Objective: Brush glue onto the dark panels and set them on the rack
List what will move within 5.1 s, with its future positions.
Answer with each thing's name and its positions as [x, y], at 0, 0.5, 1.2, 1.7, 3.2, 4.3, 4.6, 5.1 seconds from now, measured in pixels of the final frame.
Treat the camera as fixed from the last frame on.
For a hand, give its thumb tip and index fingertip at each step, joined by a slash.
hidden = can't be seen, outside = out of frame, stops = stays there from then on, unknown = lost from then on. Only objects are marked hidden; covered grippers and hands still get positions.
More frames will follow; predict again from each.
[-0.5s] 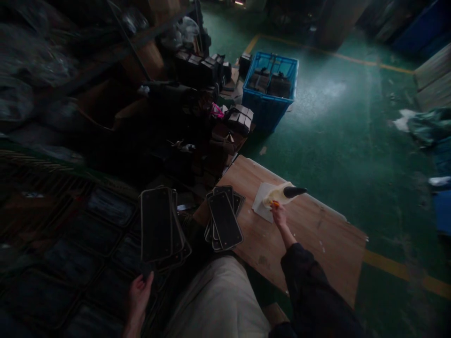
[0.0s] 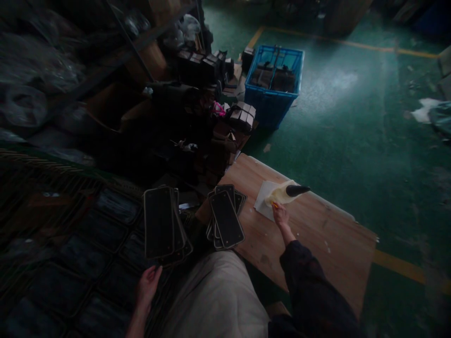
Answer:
yellow-handled glue brush: [274, 205] [276, 207] [280, 209] [280, 212] [152, 224] [136, 266] [138, 212] [131, 231]
left hand: [162, 263]/[157, 267] [164, 260]/[159, 263] [164, 263]/[160, 265] [163, 264]/[159, 265] [143, 256]/[143, 260] [135, 255]/[139, 258] stops
right hand: [273, 205]/[273, 203] [274, 209]/[273, 206] [281, 206]/[280, 206] [286, 210]/[283, 211] [158, 234]/[155, 227] [141, 269]/[138, 268] [141, 216]/[141, 212] [136, 232]/[134, 229]

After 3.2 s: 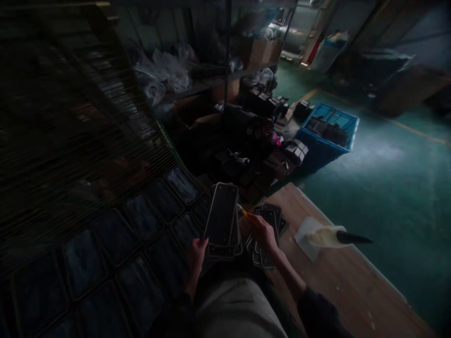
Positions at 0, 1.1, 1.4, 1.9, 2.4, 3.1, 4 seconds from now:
yellow-handled glue brush: [246, 213] [216, 243] [226, 199] [217, 211] [211, 219] [228, 195] [220, 237]
right hand: [252, 224]/[247, 217] [223, 248]/[217, 245] [230, 202]/[227, 200] [223, 214]/[219, 211] [217, 226]/[213, 222] [232, 201]/[230, 197] [226, 243]/[222, 241]

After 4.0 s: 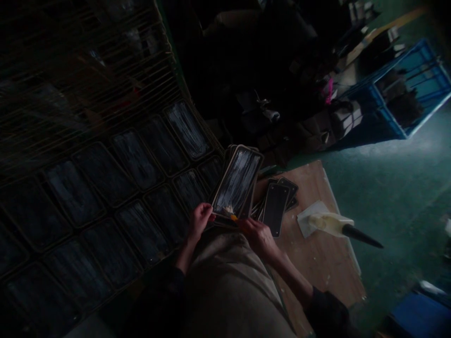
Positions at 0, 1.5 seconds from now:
yellow-handled glue brush: [235, 218] [267, 166]
right hand: [242, 228]/[237, 223] [275, 180]/[269, 171]

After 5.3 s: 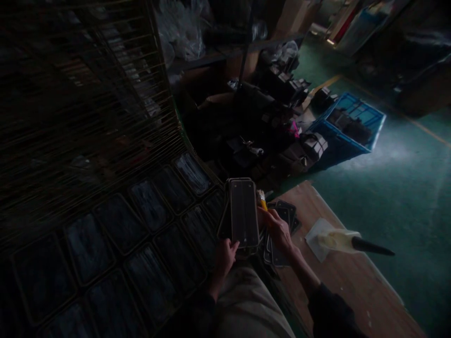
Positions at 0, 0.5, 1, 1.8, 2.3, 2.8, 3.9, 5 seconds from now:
yellow-handled glue brush: [264, 204] [257, 193] [255, 218] [250, 189] [247, 241] [243, 238] [247, 191] [248, 243]
right hand: [266, 220]/[259, 210] [263, 203]/[256, 197] [262, 228]/[255, 224] [255, 196]/[249, 193] [253, 244]/[248, 244] [250, 231]/[246, 236] [254, 195]/[248, 192] [258, 245]/[251, 244]

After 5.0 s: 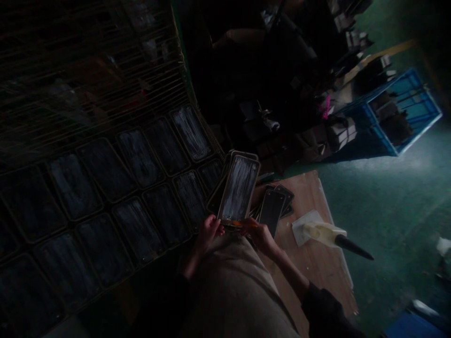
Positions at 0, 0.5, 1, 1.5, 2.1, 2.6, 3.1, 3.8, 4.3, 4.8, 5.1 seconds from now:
yellow-handled glue brush: [237, 223] [248, 219] [239, 225] [261, 207] [245, 206] [251, 208] [264, 216] [249, 224] [245, 216] [239, 213] [235, 205]
left hand: [222, 218]/[219, 221] [221, 218]/[220, 222] [222, 218]/[219, 222] [221, 219]/[218, 222] [221, 220]/[220, 223] [222, 220]/[220, 223] [222, 224]/[221, 225] [227, 231]/[229, 233] [215, 227]/[215, 234] [205, 231]/[202, 243] [209, 234]/[207, 235]
right hand: [247, 228]/[241, 224] [253, 229]/[248, 224] [249, 226]/[243, 225] [254, 224]/[247, 219] [234, 222]/[230, 218] [239, 223]/[236, 219] [247, 227]/[249, 225] [232, 241]/[230, 233] [233, 238]/[227, 227] [233, 233]/[226, 223] [235, 222]/[231, 211]

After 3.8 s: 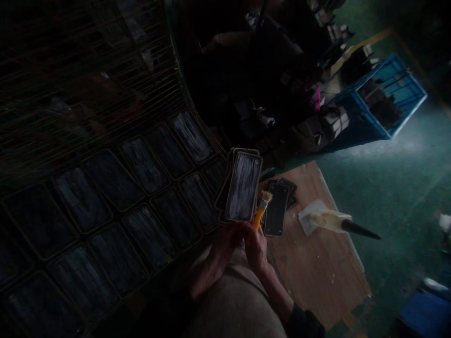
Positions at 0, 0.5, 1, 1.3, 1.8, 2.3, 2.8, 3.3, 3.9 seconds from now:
yellow-handled glue brush: [259, 215] [255, 207] [249, 206] [244, 199] [245, 197] [244, 198] [246, 200] [249, 198] [238, 200]
left hand: [239, 224]/[241, 226] [227, 222]/[228, 229] [217, 227]/[215, 240] [221, 230]/[218, 233] [211, 236]/[212, 240] [212, 242]/[212, 245] [210, 242]/[211, 240] [189, 279]/[184, 273] [230, 216]/[228, 219]
right hand: [245, 233]/[242, 225] [246, 230]/[239, 220] [246, 225]/[237, 216] [246, 214]/[241, 205] [250, 212]/[246, 203] [250, 212]/[246, 204] [252, 214]/[248, 204] [255, 213]/[250, 203] [243, 213]/[236, 207]

